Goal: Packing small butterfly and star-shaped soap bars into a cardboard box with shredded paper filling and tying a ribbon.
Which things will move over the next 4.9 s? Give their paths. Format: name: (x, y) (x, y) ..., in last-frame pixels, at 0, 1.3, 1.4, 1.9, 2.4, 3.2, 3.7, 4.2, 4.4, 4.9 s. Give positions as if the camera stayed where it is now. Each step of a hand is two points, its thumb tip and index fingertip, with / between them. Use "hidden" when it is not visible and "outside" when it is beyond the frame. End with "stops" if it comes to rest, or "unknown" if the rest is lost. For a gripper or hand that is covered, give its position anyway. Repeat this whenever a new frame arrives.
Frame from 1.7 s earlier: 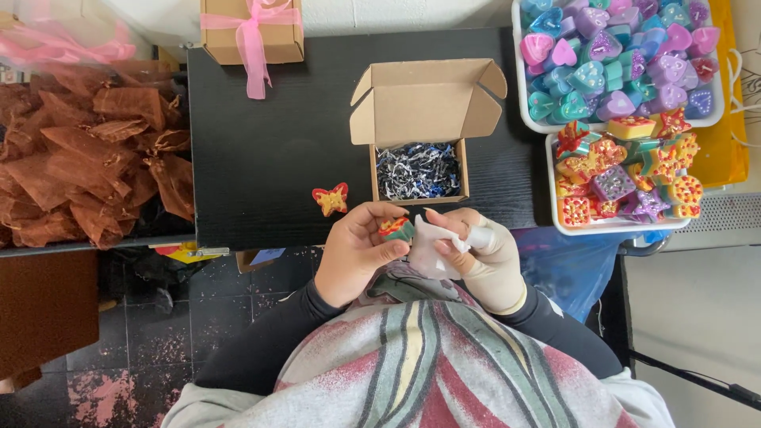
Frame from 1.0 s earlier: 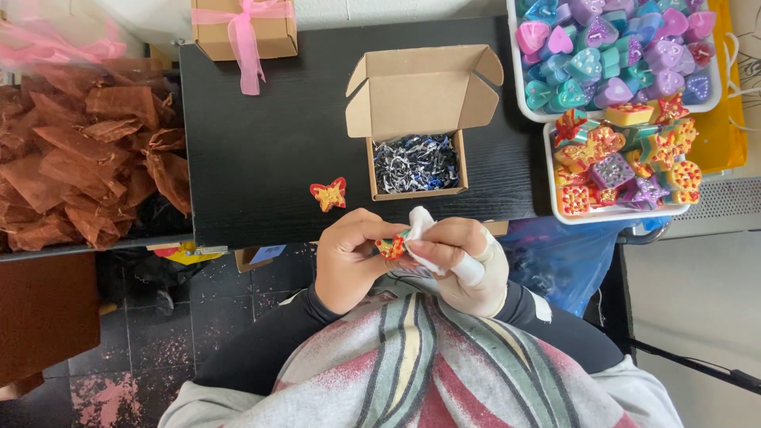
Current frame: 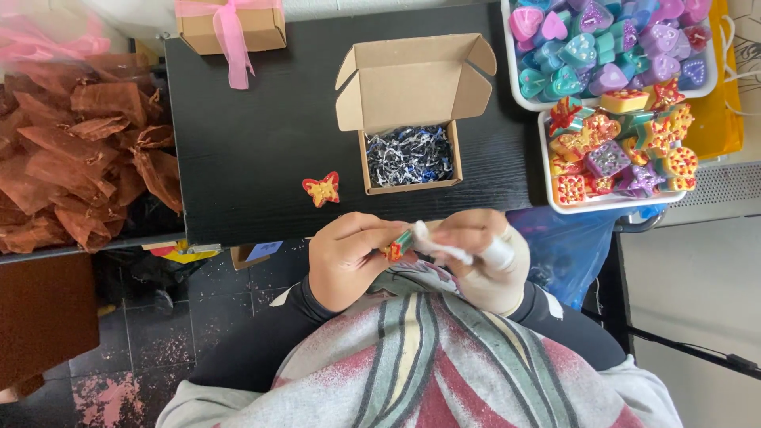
small teal and orange bird-shaped soap: (397, 247) (418, 256) (416, 257) (408, 256) (412, 244) (407, 232) (409, 234) (412, 235) (409, 234) (406, 242)
white wipe cloth: (433, 243) (443, 256) (442, 254) (462, 236) (448, 237) (464, 236) (445, 259) (435, 258) (436, 256) (457, 228)
left hand: (397, 250)/(403, 228) (408, 256)/(426, 238) (408, 253)/(426, 238) (405, 254)/(419, 238) (409, 248)/(419, 224) (414, 251)/(416, 231) (411, 242)/(417, 220) (413, 244)/(421, 221) (410, 246)/(419, 221) (417, 251)/(411, 225)
right hand: (431, 248)/(440, 237) (432, 279)/(465, 284) (436, 281)/(460, 290) (458, 246)/(479, 257) (431, 267)/(459, 279) (467, 211)/(454, 204) (439, 256)/(444, 243) (426, 256)/(437, 237) (424, 250)/(433, 234) (453, 215)/(468, 209)

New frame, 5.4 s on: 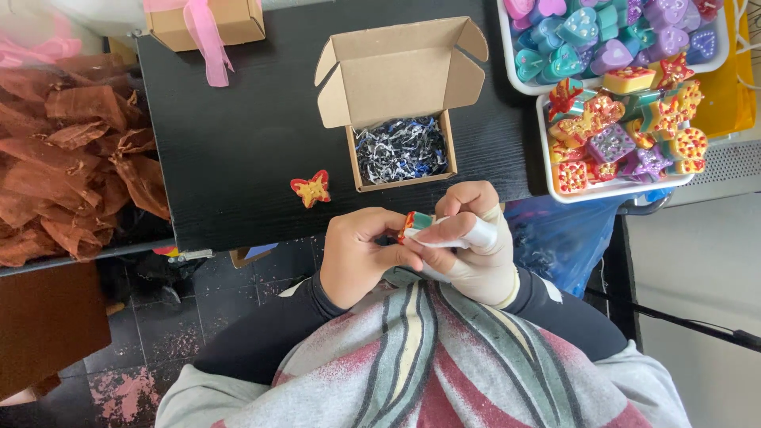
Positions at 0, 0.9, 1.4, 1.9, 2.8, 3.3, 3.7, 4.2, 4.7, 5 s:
small teal and orange bird-shaped soap: (417, 224) (411, 205) (295, 218) (277, 204) (310, 199) stops
white wipe cloth: (438, 241) (430, 225) (483, 192) (506, 159) (552, 157) stops
brown organza drawstring pouch: hidden hidden hidden hidden hidden hidden (222, 268) (322, 280) (312, 297) (320, 294)
left hand: (425, 264)/(411, 234) (386, 198)/(421, 208) (309, 224)/(294, 210) (289, 207)/(275, 197) (188, 214)/(174, 208) (130, 213)/(127, 217) (210, 288)/(186, 297) (301, 295)/(287, 296) (319, 355)/(322, 232) (333, 341)/(350, 234)
right hand: (414, 248)/(427, 241) (411, 225)/(424, 230) (490, 192)/(510, 167) (516, 166)/(514, 148) (468, 188)/(495, 186) (462, 192)/(495, 183) (387, 261)/(396, 251) (336, 296)/(357, 287) (340, 313)/(337, 303) (332, 305)/(337, 298)

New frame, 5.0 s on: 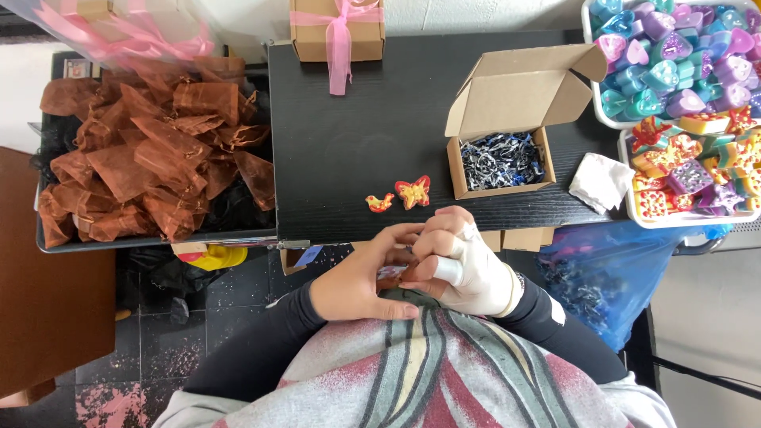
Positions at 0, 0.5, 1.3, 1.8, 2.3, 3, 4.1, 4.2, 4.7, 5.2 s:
red and yellow butterfly soap: (413, 193) (413, 193) (413, 193) (420, 176) (510, 229) (497, 229) (486, 231) (484, 232) (471, 227) (459, 223)
brown organza drawstring pouch: (398, 276) (405, 267) (397, 241) (392, 215) (467, 230) (477, 228) (471, 231) (471, 232) (460, 221) (459, 221)
left hand: (416, 315)/(423, 228) (421, 302)/(434, 217) (407, 254)/(402, 215) (396, 231)/(398, 195) (473, 248)/(481, 198) (480, 253)/(492, 189) (468, 250)/(485, 191) (468, 251)/(485, 191) (460, 236)/(477, 182) (483, 237)/(480, 192)
right hand: (405, 288)/(420, 278) (414, 285)/(428, 278) (420, 235)/(416, 194) (426, 193)/(415, 165) (502, 252)/(519, 207) (497, 248)/(503, 209) (484, 256)/(496, 214) (482, 259)/(492, 216) (461, 248)/(480, 209) (474, 220)/(480, 201)

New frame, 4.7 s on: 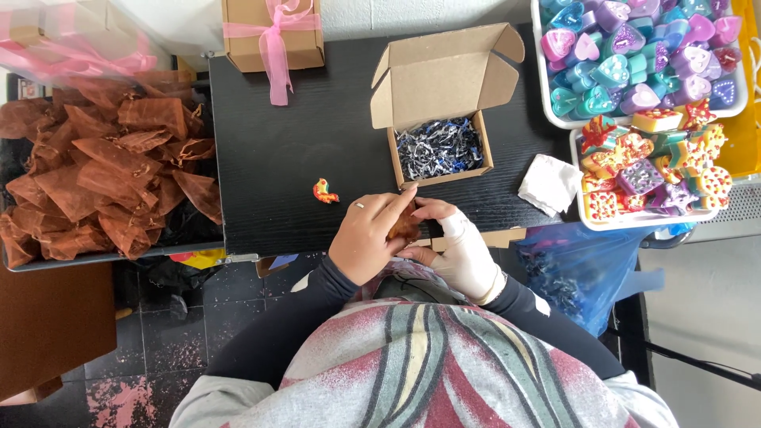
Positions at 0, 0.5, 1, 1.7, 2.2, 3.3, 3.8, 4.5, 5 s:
red and yellow butterfly soap: (412, 232) (400, 228) (392, 236) (402, 226) (408, 231) (365, 200) stops
brown organza drawstring pouch: (405, 225) (403, 225) (396, 229) (405, 220) (409, 229) (368, 197) stops
brown organza drawstring pouch: (200, 194) (200, 194) (200, 194) (200, 194) (200, 194) (191, 183) (273, 195) (405, 229) (394, 240)
left hand: (406, 239)/(414, 186) (423, 241)/(416, 196) (400, 192)/(405, 184) (397, 192)/(396, 192) (384, 187)/(372, 209) (203, 195)/(163, 186) (253, 209)/(215, 208) (383, 226)/(382, 208) (358, 223)/(356, 230)
right hand: (405, 252)/(420, 213) (418, 223)/(421, 204) (425, 217)/(425, 206) (431, 214)/(445, 202) (462, 237)/(476, 229) (368, 236)/(398, 198) (394, 232)/(415, 214) (404, 265)/(409, 250) (418, 259)/(438, 252)

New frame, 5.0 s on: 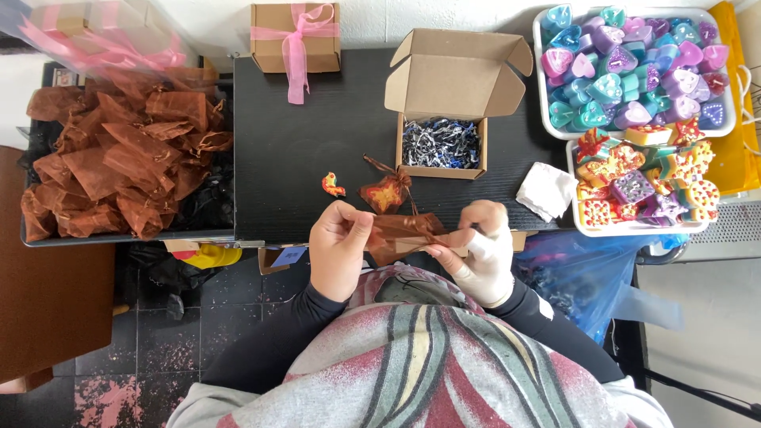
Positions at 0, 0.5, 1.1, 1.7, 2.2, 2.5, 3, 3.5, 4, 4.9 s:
small teal and orange bird-shaped soap: (333, 185) (333, 185) (333, 185) (333, 185) (349, 173) (436, 202) (471, 205) (430, 226) (416, 224) (402, 218)
brown organza drawstring pouch: (402, 237) (400, 244) (410, 247) (276, 229) (319, 226) (394, 250) (427, 227) (412, 225) (411, 225) (407, 216)
left hand: (369, 217)/(365, 225) (379, 223)/(369, 219) (426, 275)/(414, 203) (294, 236)/(264, 191) (328, 234)/(318, 189) (398, 261)/(409, 212) (428, 244)/(435, 200) (412, 247)/(424, 189) (414, 247)/(425, 187) (404, 226)/(412, 175)
right hand: (424, 254)/(445, 247) (418, 260)/(432, 259) (413, 289)/(428, 271) (333, 207)/(344, 170) (350, 189)/(357, 171) (423, 220)/(440, 204) (463, 217)/(478, 205) (438, 240)/(441, 218) (431, 235)/(426, 219) (402, 242)/(402, 207)

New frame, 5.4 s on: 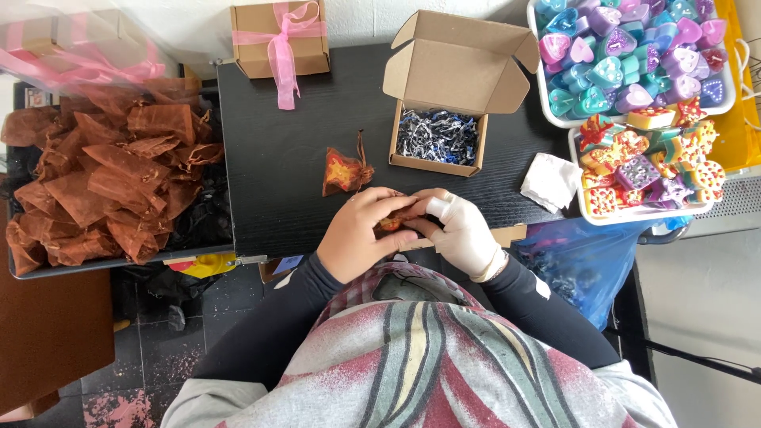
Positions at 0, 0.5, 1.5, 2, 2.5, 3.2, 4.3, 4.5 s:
small teal and orange bird-shaped soap: (390, 222) (396, 223) (408, 216) (451, 199) hidden hidden (456, 211) (453, 210)
red and yellow butterfly soap: (344, 174) (344, 174) (344, 174) (345, 180) (332, 199) (359, 177) (380, 193) (377, 194)
brown organza drawstring pouch: (346, 172) (346, 172) (346, 172) (349, 180) (336, 195) (362, 175) (382, 192) (381, 193)
brown organza drawstring pouch: (394, 221) (402, 212) (410, 217) (452, 201) (443, 199) hidden (454, 205) (455, 201)
open cardboard box with shredded paper: (438, 137) (438, 137) (438, 137) (438, 137) (430, 136) (372, 171) (381, 196) (381, 196)
left hand: (411, 235)/(409, 194) (397, 186)/(402, 173) (387, 191)/(384, 169) (358, 195)/(339, 154) (354, 214)/(329, 179) (380, 195)/(358, 157) (377, 203)/(378, 177) (378, 205)/(377, 180)
right hand: (410, 227)/(407, 215) (419, 219)/(431, 191) (421, 228)/(440, 187) (464, 198)/(478, 186) (438, 176)/(445, 153) (406, 203)/(390, 196) (452, 193)/(461, 184) (463, 187)/(468, 186)

